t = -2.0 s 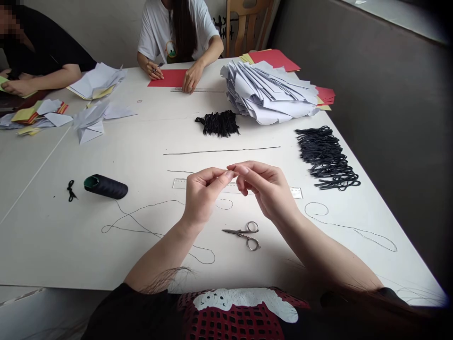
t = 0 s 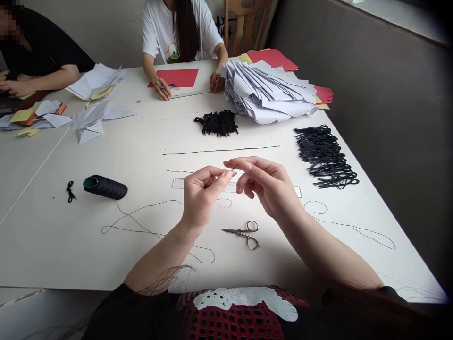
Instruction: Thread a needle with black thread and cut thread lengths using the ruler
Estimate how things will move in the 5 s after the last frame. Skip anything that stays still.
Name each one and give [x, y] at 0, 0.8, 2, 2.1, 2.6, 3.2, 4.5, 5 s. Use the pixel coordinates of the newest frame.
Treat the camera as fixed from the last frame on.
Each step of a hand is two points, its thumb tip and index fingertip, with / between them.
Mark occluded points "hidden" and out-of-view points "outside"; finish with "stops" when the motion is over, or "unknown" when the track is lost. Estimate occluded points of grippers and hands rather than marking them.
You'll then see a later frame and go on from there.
length of black cord: [234, 169] [236, 175] [241, 184] [240, 184] [233, 174] [231, 171] [307, 172] [307, 179]
thin black spool thread: [152, 218] [152, 218] [152, 219] [152, 219] [152, 219] [153, 218] [140, 222] [147, 220]
sewing needle: [233, 170] [235, 176] [239, 185] [238, 185] hidden hidden hidden hidden
left hand: [231, 172]/[234, 180] [231, 178]/[229, 188] [240, 186]/[236, 196] [239, 186]/[237, 195] [236, 175]/[238, 182] [237, 172]/[234, 185] [247, 201]/[242, 207] [245, 208]/[237, 213]
right hand: [240, 162]/[230, 165] [245, 170]/[237, 170] [250, 184]/[245, 186] [250, 180]/[244, 179] [232, 175]/[228, 171] [232, 173]/[232, 173] unknown

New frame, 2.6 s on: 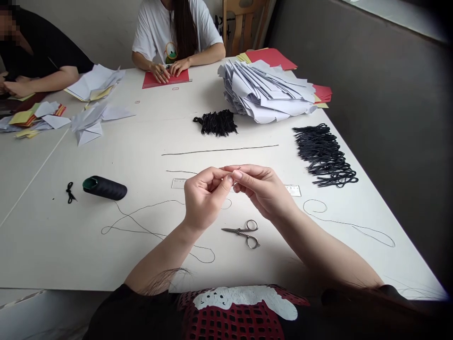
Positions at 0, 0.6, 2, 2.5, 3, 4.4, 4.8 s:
small metal scissors: [243, 233] [243, 233] [243, 233] [243, 233] [243, 233] [235, 226] [230, 222]
length of black cord: [232, 174] [229, 171] [305, 171] [305, 178] [277, 185] [242, 191] [240, 192]
thin black spool thread: [152, 219] [153, 219] [140, 222] [147, 221] stops
left hand: [235, 174]/[237, 181] [236, 172]/[233, 184] [245, 200]/[241, 207] [244, 207]/[236, 212] [239, 192]/[232, 198] [234, 187]/[227, 193] [235, 191]/[228, 196]

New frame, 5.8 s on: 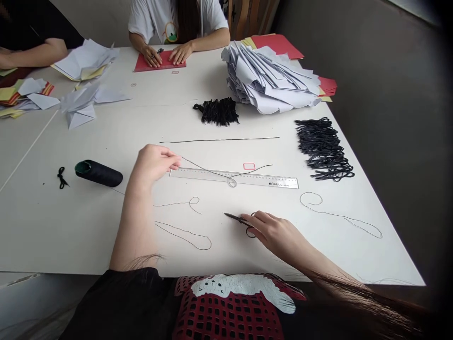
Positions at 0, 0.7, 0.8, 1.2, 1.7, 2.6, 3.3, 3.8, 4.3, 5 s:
length of black cord: [228, 177] [209, 172] [209, 171] [210, 171] [196, 168] [230, 172] [175, 165] [167, 163] [172, 163] [171, 164]
thin black spool thread: [180, 230] [174, 204] [174, 204] [178, 200] [148, 209] [147, 209] [142, 208] [128, 200] [138, 202] [141, 204]
sewing needle: hidden hidden hidden hidden [241, 187] [232, 152] [245, 170] [239, 168] [249, 172] [243, 169]
left hand: [183, 160]/[180, 162] [149, 164]/[149, 164] [150, 165]/[149, 165] [167, 155]/[164, 148] [243, 190]/[240, 191] [233, 155]/[236, 164] [244, 172]/[242, 185] [241, 169]/[244, 186] [249, 176]/[260, 183] [242, 171]/[249, 182]
right hand: [253, 228]/[243, 218] [203, 217]/[202, 213] [200, 215]/[200, 215] [231, 191]/[230, 195] [246, 182]/[249, 188] [253, 173]/[250, 177] [252, 167]/[252, 162] [252, 164]/[246, 173] [247, 166]/[253, 170] [245, 162]/[241, 167]

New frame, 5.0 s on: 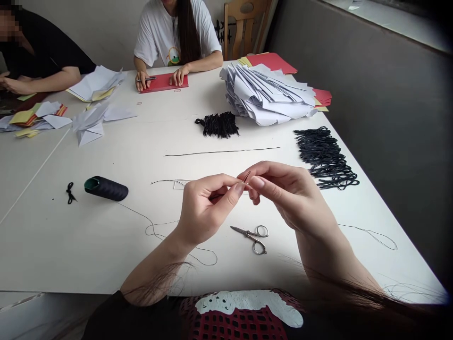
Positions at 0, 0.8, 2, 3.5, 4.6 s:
length of black cord: [177, 181] [180, 181] [290, 171] [233, 183] [237, 178]
thin black spool thread: [153, 228] [153, 227] [197, 246] [211, 250] [205, 263]
left hand: [245, 187]/[252, 198] [244, 179]/[244, 192] [247, 204]/[238, 208] [227, 183]/[223, 191] [243, 188]/[238, 190]

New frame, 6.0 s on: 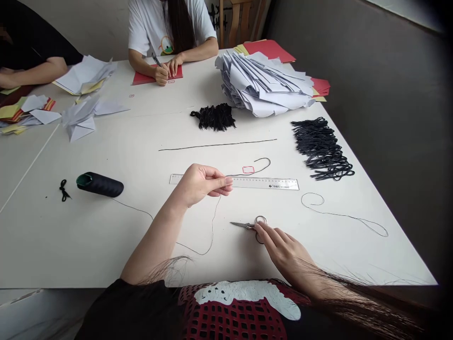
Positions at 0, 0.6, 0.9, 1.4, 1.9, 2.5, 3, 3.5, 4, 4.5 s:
small metal scissors: [251, 227] [256, 220] [254, 220] [253, 220] [254, 230] [254, 240] stops
length of black cord: [248, 174] [245, 175] [244, 175] [245, 176] [246, 176] [251, 177] [232, 189] [224, 175] [224, 171] [221, 172]
left hand: [238, 179]/[231, 185] [243, 194]/[236, 199] [243, 194]/[237, 199] [242, 194]/[236, 199] [240, 190]/[233, 196] [231, 177]/[224, 187] [193, 185]/[192, 192] [168, 181]/[169, 185] [161, 177]/[162, 179] [159, 176]/[159, 180]
right hand: [271, 238]/[253, 228] [252, 235]/[272, 228] [247, 232]/[269, 227] [248, 235]/[266, 228] [262, 237]/[259, 234] [239, 194]/[230, 188] [275, 189]/[274, 198] [276, 172]/[275, 178] [287, 166]/[282, 166] [279, 180]/[282, 170]

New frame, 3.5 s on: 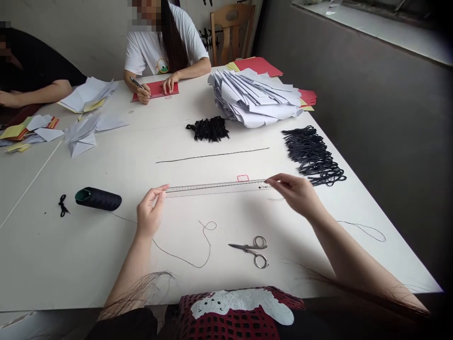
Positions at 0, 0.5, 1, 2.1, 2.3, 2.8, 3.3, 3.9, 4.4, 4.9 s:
length of black cord: [218, 186] [219, 181] [217, 183] [220, 183] [219, 183] [218, 183] [222, 184] [223, 183] [235, 181] [235, 181]
left hand: [165, 193]/[166, 198] [158, 190]/[159, 191] [156, 189]/[156, 192] [156, 188]/[154, 196] [156, 187]/[154, 194] [156, 188]/[154, 194] [157, 187]/[156, 193] [171, 195]/[156, 174] [171, 194]/[159, 177] [171, 194]/[161, 179]
right hand: [268, 181]/[268, 187] [280, 174]/[275, 174] [273, 188]/[276, 179] [273, 188]/[279, 182] [273, 188]/[279, 182] [243, 178]/[244, 169] [173, 200]/[166, 186] [179, 201]/[173, 186] [193, 199]/[184, 185] [189, 199]/[181, 185]

